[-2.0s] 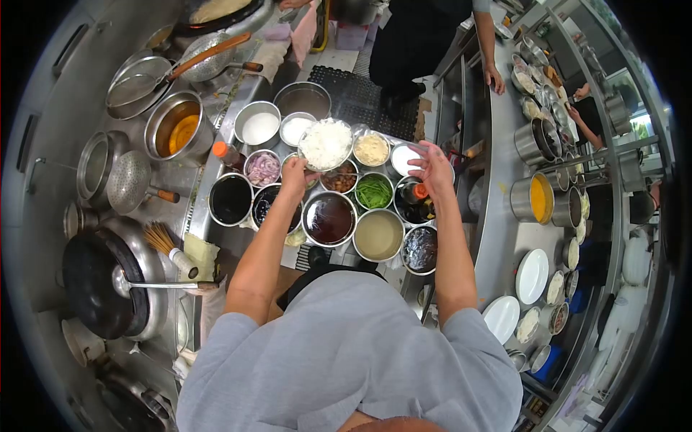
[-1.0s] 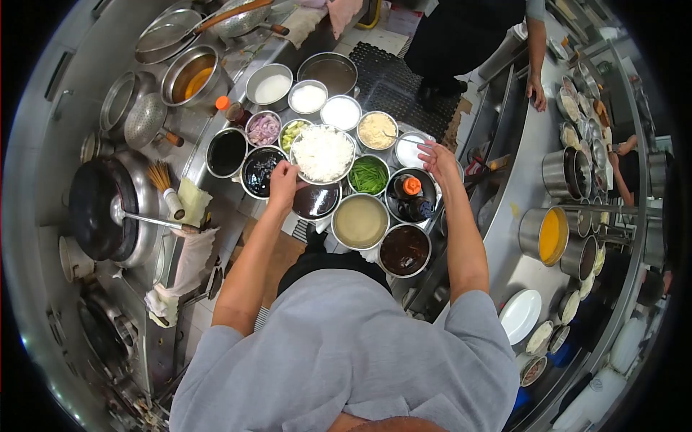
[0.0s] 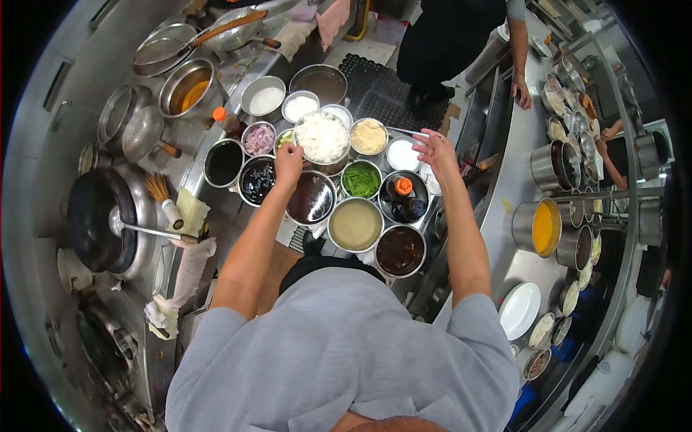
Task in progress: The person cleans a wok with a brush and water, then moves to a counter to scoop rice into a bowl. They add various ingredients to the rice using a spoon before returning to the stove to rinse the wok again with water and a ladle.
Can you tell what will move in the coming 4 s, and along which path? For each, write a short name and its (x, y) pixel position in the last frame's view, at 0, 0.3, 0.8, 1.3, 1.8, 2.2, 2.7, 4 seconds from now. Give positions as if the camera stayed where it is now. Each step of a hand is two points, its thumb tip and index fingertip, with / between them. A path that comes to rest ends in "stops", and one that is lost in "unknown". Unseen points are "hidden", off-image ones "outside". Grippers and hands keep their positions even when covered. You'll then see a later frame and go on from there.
metal bowl of white rice: (321, 138) (337, 134) (301, 148) (316, 135) (362, 141) (351, 147) (354, 151) (358, 156)
small metal spoon: (404, 132) (396, 114) (384, 129) (395, 135) (431, 155) (427, 167) (437, 170) (431, 152)
left hand: (302, 148)/(299, 153) (315, 144)/(312, 149) (279, 159)/(276, 164) (295, 143)/(289, 148) (340, 147)/(335, 152) (327, 155)/(322, 160) (330, 158)/(327, 163) (334, 163)/(329, 168)
right hand: (431, 132)/(422, 131) (424, 114)/(418, 112) (406, 129)/(400, 128) (427, 135)/(419, 134) (450, 161)/(445, 156) (452, 176)/(446, 173) (462, 181)/(454, 179) (452, 154)/(447, 151)

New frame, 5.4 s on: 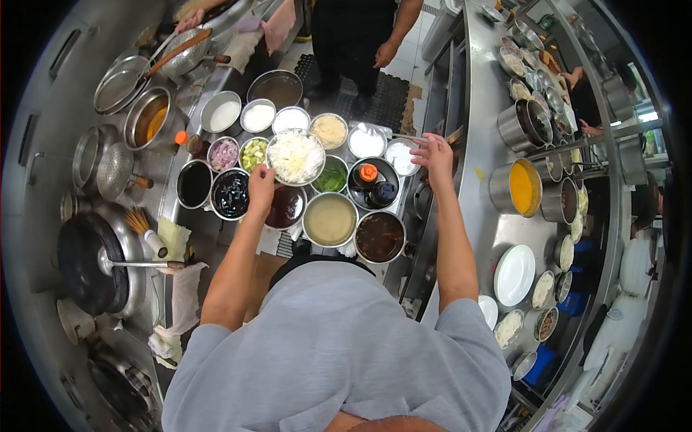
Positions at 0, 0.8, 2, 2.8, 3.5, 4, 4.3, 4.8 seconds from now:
metal bowl of white rice: (295, 158) (296, 154) (410, 310) (432, 374) hidden hidden hidden hidden
long steel ladle: (134, 265) (134, 265) (134, 265) (134, 265) (134, 265) (132, 263) (129, 265) (78, 190)
left hand: (274, 169)/(271, 174) (274, 166)/(271, 172) (389, 292)/(383, 290) (409, 357)/(407, 351) (258, 397)/(254, 397) (239, 382)/(238, 378) (229, 385)/(229, 382) (209, 372)/(210, 371)
right hand: (429, 136)/(422, 134) (423, 137)/(417, 137) (363, 315)/(366, 305) (353, 352)/(356, 343) (311, 314)/(316, 313) (183, 268)/(182, 259) (165, 277)/(165, 268) (91, 217)/(93, 212)

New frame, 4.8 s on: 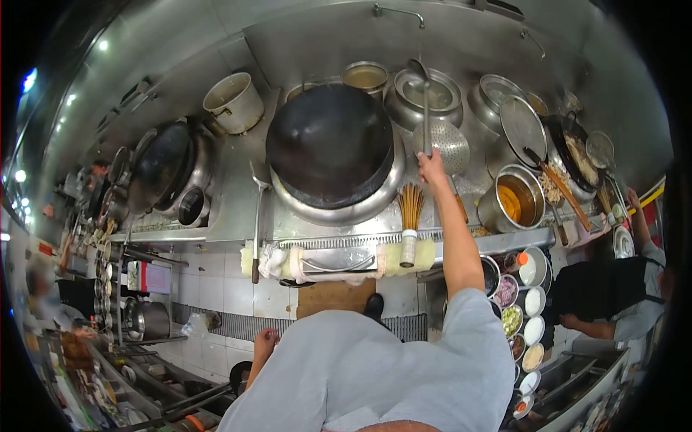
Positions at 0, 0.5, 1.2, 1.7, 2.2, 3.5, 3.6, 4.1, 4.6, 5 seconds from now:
long steel ladle: (426, 111) (430, 107) (425, 99) (440, 110) (428, 105) (314, 211) (303, 209) (311, 197) (293, 200) (294, 200)
bamboo wok brush: (410, 221) (410, 221) (410, 221) (410, 221) (410, 221) (410, 221) (410, 214) (398, 163) (346, 167) (362, 129)
left hand: (276, 334)/(275, 334) (272, 290)/(269, 287) (298, 228)/(294, 208) (270, 263)/(270, 261) (334, 227)/(327, 200) (288, 232)/(315, 237) (275, 229)/(299, 232) (273, 217)/(294, 217) (275, 230)/(279, 218) (276, 229)/(281, 222)
right hand: (420, 154)/(422, 154) (433, 114)/(428, 115) (420, 166)/(425, 163) (435, 130)/(437, 132) (435, 112)/(426, 114) (350, 231)/(351, 231) (383, 232)/(397, 220) (384, 196)/(395, 182) (352, 179)/(360, 164) (360, 161)/(364, 138)

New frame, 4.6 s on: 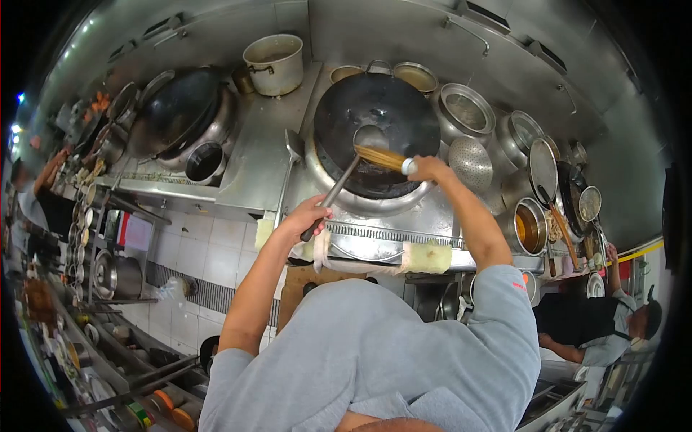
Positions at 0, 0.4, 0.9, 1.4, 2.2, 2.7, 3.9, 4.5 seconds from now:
long steel ladle: (343, 181) (336, 186) (341, 171) (325, 178) (342, 146) (330, 159) (442, 183) (458, 209)
bamboo wok brush: (389, 161) (412, 130) (396, 123) (375, 141) (421, 152) (420, 141) (450, 224) (482, 227)
left hand: (330, 209)/(331, 197) (333, 208)/(335, 202) (334, 202)/(332, 191) (278, 219)/(285, 193) (312, 165)/(294, 160) (297, 186)/(281, 186) (426, 197)/(416, 198) (449, 227)/(450, 215)
right hand: (410, 176)/(416, 163) (418, 160)/(425, 140) (403, 152)/(417, 136) (398, 162)/(402, 147) (446, 188)/(457, 165) (444, 164)/(445, 149) (451, 239)/(446, 242) (474, 243)/(476, 237)

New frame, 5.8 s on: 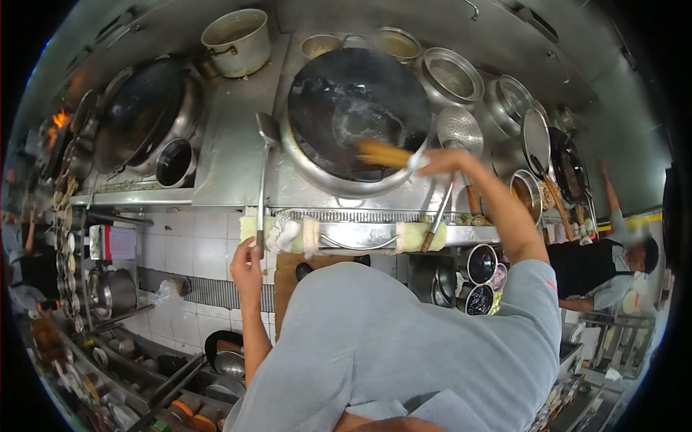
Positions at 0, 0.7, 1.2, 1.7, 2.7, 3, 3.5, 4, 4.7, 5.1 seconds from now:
bamboo wok brush: (393, 157) (351, 122) (329, 95) (359, 67) (395, 132) (342, 91) (448, 130) (354, 116) (382, 159) (392, 147)
large black wok: (359, 113) (359, 113) (359, 113) (359, 113) (359, 113) (359, 113) (361, 118) (354, 99) (358, 105) (356, 117)
left hand: (256, 247)/(255, 238) (238, 277)/(232, 268) (239, 295)/(235, 287) (251, 300)/(249, 293) (221, 277)/(220, 277) (313, 233)/(312, 225) (393, 209)/(396, 180) (311, 174)/(312, 151) (304, 158)/(305, 146) (361, 185)/(351, 185)
right hand: (415, 169)/(419, 156) (368, 144)/(381, 131) (344, 119)/(361, 108) (357, 99)/(373, 87) (406, 149)/(416, 130) (346, 115)/(362, 109) (470, 158)/(477, 135) (375, 140)/(376, 124) (401, 175)/(404, 159) (422, 157)/(414, 131)

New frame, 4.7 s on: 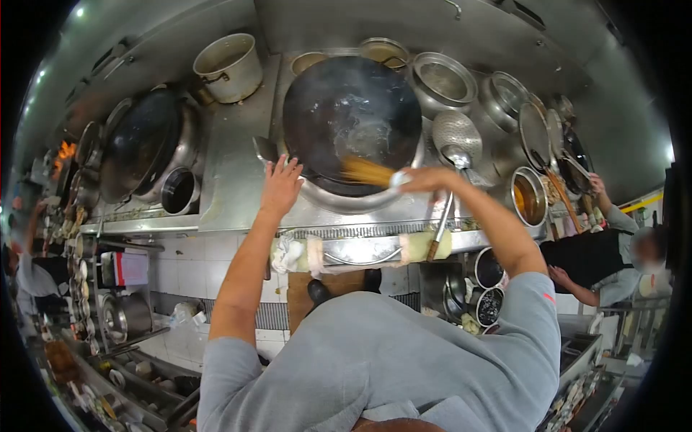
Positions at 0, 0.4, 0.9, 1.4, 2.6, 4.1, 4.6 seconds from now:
bamboo wok brush: (376, 174) (384, 160) (371, 130) (338, 124) (408, 153) (455, 129) (438, 174)
large black wok: (351, 120) (348, 133) (344, 126) (346, 129) (347, 133) (365, 184) (365, 135)
left hand: (300, 179)/(299, 167) (357, 202)/(348, 202) (370, 197)/(363, 199) (369, 199)/(362, 201) (354, 200)/(347, 202) (341, 232)/(324, 246) (344, 197)/(339, 194)
right hand: (396, 188)/(399, 171) (415, 168)/(405, 142) (384, 149)/(388, 129) (351, 143)/(361, 128) (433, 176)/(433, 152) (454, 161)/(466, 157) (433, 203)/(442, 201)

